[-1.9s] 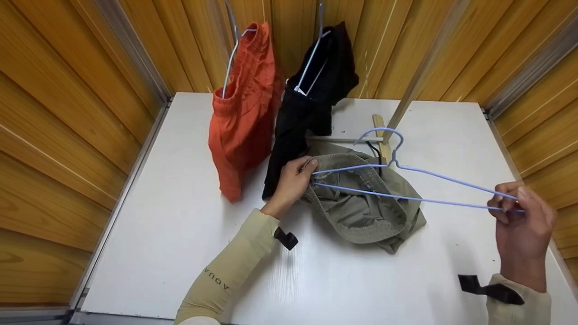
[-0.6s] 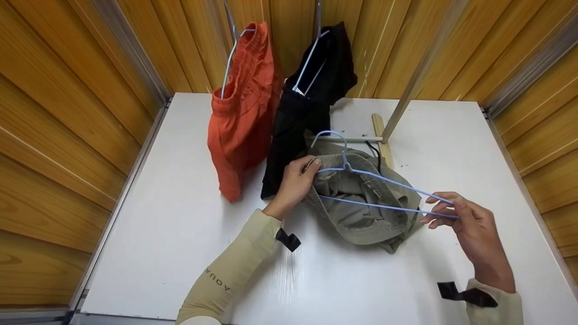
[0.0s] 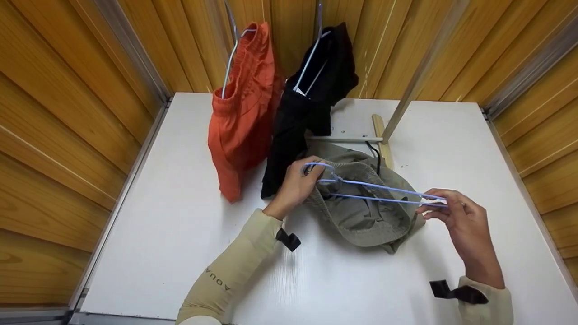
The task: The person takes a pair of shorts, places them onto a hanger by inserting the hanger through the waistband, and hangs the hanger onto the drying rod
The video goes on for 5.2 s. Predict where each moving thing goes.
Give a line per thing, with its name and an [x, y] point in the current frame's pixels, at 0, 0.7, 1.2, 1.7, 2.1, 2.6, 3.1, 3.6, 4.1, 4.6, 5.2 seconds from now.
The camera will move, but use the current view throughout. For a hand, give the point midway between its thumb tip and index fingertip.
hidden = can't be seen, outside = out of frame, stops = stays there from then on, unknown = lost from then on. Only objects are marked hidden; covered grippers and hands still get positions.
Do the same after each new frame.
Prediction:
light blue wire hanger: [340, 181] [346, 172] [345, 167] [343, 164] [340, 163] [339, 164] [341, 167] [342, 172] [341, 172] [342, 176] [345, 177]
olive green shorts: [364, 201] [365, 203] [365, 203] [365, 202] [365, 201] [370, 200] [377, 201] [382, 201] stops
left hand: [331, 168] [342, 179] [339, 175] [337, 173] [334, 173] [333, 173] [335, 176] [336, 180] stops
right hand: [443, 199] [451, 190] [418, 205] [404, 219] [411, 215] [429, 206] [443, 195] [452, 188] [459, 184] [459, 181] [451, 181]

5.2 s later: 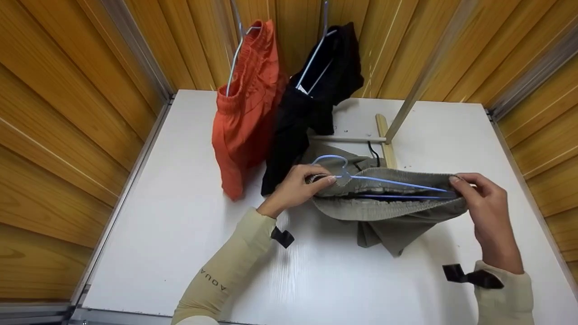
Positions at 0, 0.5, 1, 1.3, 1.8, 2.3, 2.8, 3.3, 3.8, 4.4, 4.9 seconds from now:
light blue wire hanger: [349, 177] [352, 178] [353, 178] [352, 177] [352, 173] [352, 174] [352, 176] [353, 177] [368, 172] [387, 164] [396, 154]
olive green shorts: [386, 200] [381, 202] [378, 201] [377, 201] [376, 201] [374, 201] [372, 204] [372, 205] [380, 202] [391, 202] [398, 202]
left hand: [339, 183] [343, 186] [344, 186] [343, 185] [341, 182] [342, 182] [341, 182] [339, 182] [333, 179] [329, 176] [330, 166]
right hand: [456, 182] [445, 182] [438, 177] [441, 174] [435, 178] [422, 186] [419, 196] [421, 197] [443, 195] [468, 193] [485, 189]

